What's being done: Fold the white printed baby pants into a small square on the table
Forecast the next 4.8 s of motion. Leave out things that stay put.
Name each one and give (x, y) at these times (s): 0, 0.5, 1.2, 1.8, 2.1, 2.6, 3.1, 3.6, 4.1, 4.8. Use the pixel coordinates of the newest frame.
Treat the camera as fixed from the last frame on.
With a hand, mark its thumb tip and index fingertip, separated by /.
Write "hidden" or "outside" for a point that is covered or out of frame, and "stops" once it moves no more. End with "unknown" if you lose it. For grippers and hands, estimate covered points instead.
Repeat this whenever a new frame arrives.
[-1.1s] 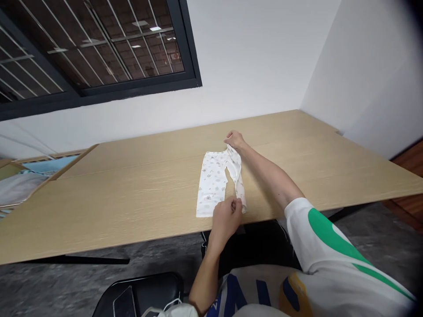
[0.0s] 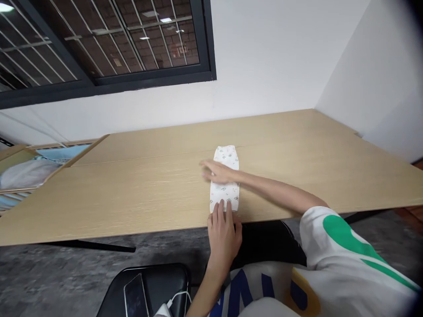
white printed baby pants: (225, 180) (225, 180) (225, 180) (225, 180) (230, 191) (232, 180) (233, 178) (233, 178) (232, 180) (236, 191)
left hand: (234, 218)/(230, 203) (240, 222)/(235, 210) (236, 223)/(235, 206) (225, 224)/(225, 212) (221, 230)/(229, 227) (234, 213)/(231, 201) (240, 208)/(232, 196) (240, 209)/(233, 195) (226, 202)/(226, 194) (225, 209)/(228, 206)
right hand: (202, 174)/(198, 165) (214, 208)/(202, 200) (219, 160)/(215, 153) (224, 192)/(220, 188) (240, 232)/(236, 227) (234, 164)/(233, 163) (221, 186)/(213, 175) (223, 186)/(214, 177) (232, 175)/(227, 166) (250, 204)/(241, 200)

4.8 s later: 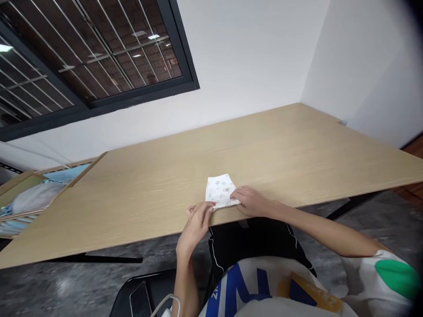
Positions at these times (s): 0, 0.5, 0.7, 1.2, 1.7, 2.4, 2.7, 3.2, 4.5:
white printed baby pants: (221, 192) (223, 190) (223, 188) (223, 188) (223, 188) (223, 186) (223, 185) (223, 185) (401, 263)
left hand: (213, 210)/(216, 207) (211, 194)/(209, 192) (211, 191)/(205, 185) (222, 196)/(219, 184) (222, 200)/(216, 186) (222, 197)/(214, 190) (233, 206)/(229, 198) (230, 203)/(227, 193) (415, 309)/(400, 263)
right hand: (238, 203)/(229, 200) (234, 185)/(234, 180) (233, 182)/(234, 174) (230, 196)/(225, 182) (236, 194)/(225, 180) (220, 169)/(217, 162) (216, 205)/(206, 197) (226, 180)/(224, 169) (371, 218)/(378, 219)

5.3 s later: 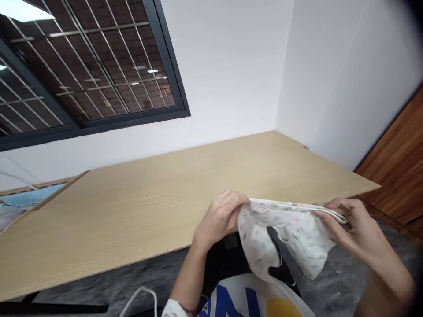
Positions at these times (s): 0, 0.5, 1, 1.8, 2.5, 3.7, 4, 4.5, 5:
white printed baby pants: (288, 231) (224, 204) (217, 193) (212, 191) (211, 189) (194, 199) stops
left hand: (242, 204)/(250, 203) (182, 188)/(192, 180) (199, 179)/(199, 174) (241, 198)/(234, 201) (245, 213)/(241, 213) (180, 225)/(181, 230) (202, 231)/(197, 219) (206, 234)/(201, 223) (207, 234)/(202, 223)
right hand: (320, 215)/(324, 206) (258, 185)/(245, 181) (227, 169)/(224, 172) (227, 167)/(224, 164) (225, 165)/(224, 162) (193, 170)/(193, 166) (175, 193)/(173, 186) (191, 207)/(184, 199) (197, 178)/(195, 173)

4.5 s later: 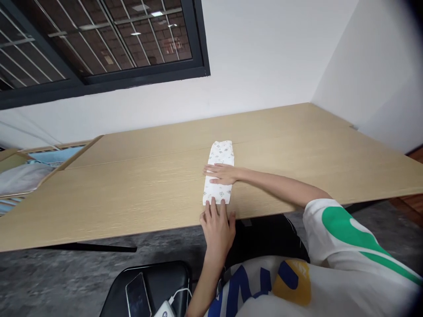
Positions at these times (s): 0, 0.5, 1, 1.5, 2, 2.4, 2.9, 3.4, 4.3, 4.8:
white printed baby pants: (219, 173) (219, 173) (219, 173) (230, 178) (241, 194) (230, 180) (226, 176) stops
left hand: (229, 212)/(223, 200) (231, 212)/(224, 201) (242, 223)/(235, 209) (223, 221)/(230, 213) (223, 231)/(227, 227) (239, 209)/(234, 197) (238, 203)/(231, 191) (239, 204)/(230, 193) (240, 203)/(231, 191) (222, 192)/(224, 193)
right hand: (210, 182)/(202, 173) (215, 153)/(212, 147) (214, 159)/(208, 151) (234, 228)/(230, 214) (252, 227)/(241, 227) (227, 162)/(224, 162) (223, 158)/(221, 158) (218, 207)/(206, 198) (221, 167)/(215, 159) (235, 193)/(232, 183)

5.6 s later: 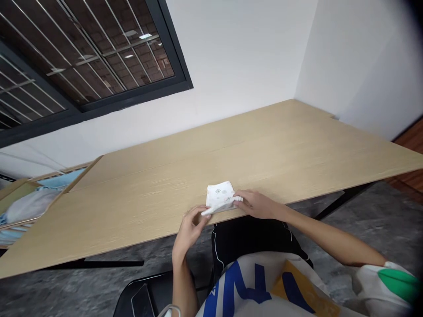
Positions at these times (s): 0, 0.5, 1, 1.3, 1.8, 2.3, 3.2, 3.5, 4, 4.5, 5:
white printed baby pants: (221, 198) (220, 192) (218, 190) (219, 190) (220, 192) (221, 192) (223, 187) stops
left hand: (210, 216)/(210, 211) (207, 198)/(204, 192) (216, 197)/(213, 184) (218, 199)/(212, 185) (218, 202)/(206, 188) (223, 205)/(210, 186) unknown
right hand: (234, 203)/(233, 204) (228, 183)/(228, 178) (221, 195)/(215, 183) (223, 198)/(219, 182) (228, 199)/(225, 180) (232, 199)/(223, 185) (219, 172)/(219, 163) (215, 173)/(210, 164) (210, 192)/(205, 181) (218, 178)/(214, 167) (223, 174)/(221, 171)

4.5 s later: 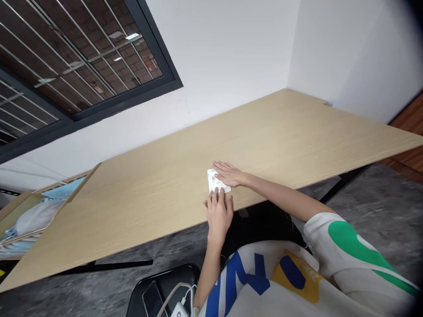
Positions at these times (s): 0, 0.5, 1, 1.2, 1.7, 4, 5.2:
white printed baby pants: (218, 181) (219, 181) (253, 192) (339, 214) (353, 206) (316, 204) (223, 182)
left hand: (229, 198)/(224, 188) (213, 190)/(212, 190) (247, 201)/(247, 199) (316, 231)/(312, 214) (350, 216)/(355, 199) (308, 189)/(312, 180) (200, 164)/(200, 162)
right hand: (214, 175)/(211, 165) (219, 170)/(218, 168) (257, 181)/(259, 180) (338, 187)/(340, 183) (351, 180)/(357, 177) (312, 186)/(310, 173) (231, 149)/(229, 152)

